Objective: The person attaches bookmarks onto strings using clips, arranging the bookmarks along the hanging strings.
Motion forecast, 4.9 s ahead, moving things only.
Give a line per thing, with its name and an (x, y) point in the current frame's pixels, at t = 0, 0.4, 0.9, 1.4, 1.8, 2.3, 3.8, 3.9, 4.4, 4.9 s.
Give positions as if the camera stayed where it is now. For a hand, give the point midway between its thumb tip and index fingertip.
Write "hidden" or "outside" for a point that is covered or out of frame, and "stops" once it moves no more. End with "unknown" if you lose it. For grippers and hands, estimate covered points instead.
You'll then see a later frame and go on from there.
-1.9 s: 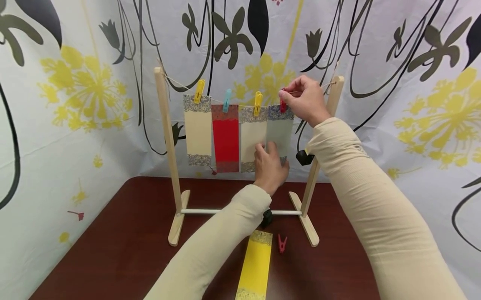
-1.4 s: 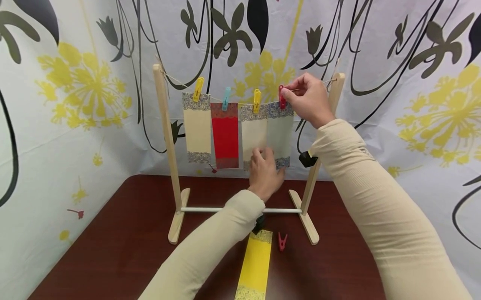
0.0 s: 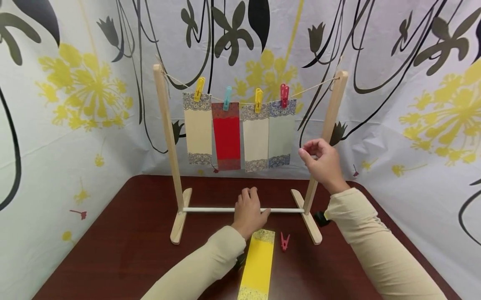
yellow bookmark with patterned ends: (257, 266) (257, 266) (257, 266) (260, 265) (261, 264) (256, 262) (256, 255) (257, 254) (257, 241) (269, 226)
left hand: (267, 199) (267, 220) (269, 242) (271, 255) (271, 256) (263, 253) (263, 248) (263, 247) (265, 231) (276, 217)
right hand: (307, 149) (304, 173) (298, 196) (292, 217) (288, 226) (286, 235) (288, 239) stops

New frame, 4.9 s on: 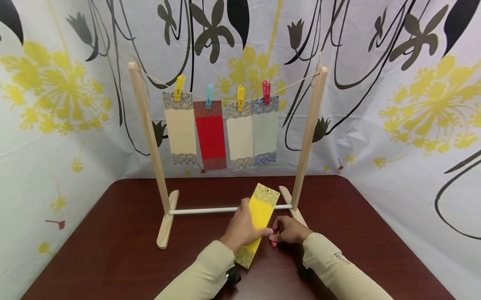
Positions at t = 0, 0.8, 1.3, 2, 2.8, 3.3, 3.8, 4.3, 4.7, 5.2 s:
yellow bookmark with patterned ends: (256, 223) (269, 193) (275, 165) (280, 143) (282, 128) (289, 125) (296, 127) (296, 122) stops
red plastic clip: (274, 240) (274, 238) (274, 239) (285, 218) (299, 191) (315, 125) (314, 87) (311, 74) (306, 73) (300, 78)
left hand: (264, 214) (274, 186) (280, 159) (286, 135) (289, 126) (294, 124) (290, 131) (290, 124) (287, 126) (288, 128)
right hand: (277, 236) (277, 235) (275, 234) (276, 235) (302, 194) (322, 122) (323, 82) (321, 67) (317, 67) (316, 69)

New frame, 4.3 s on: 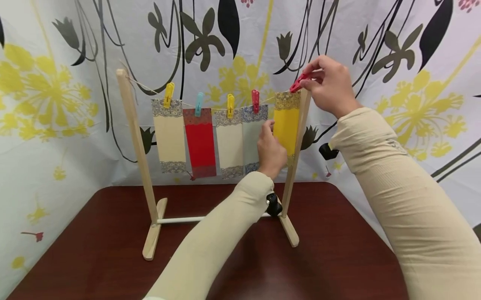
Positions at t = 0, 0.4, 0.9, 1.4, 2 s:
red plastic clip: (298, 84) (294, 83) (289, 88) stops
right hand: (308, 78) (304, 78) (303, 79) (297, 82) (292, 81)

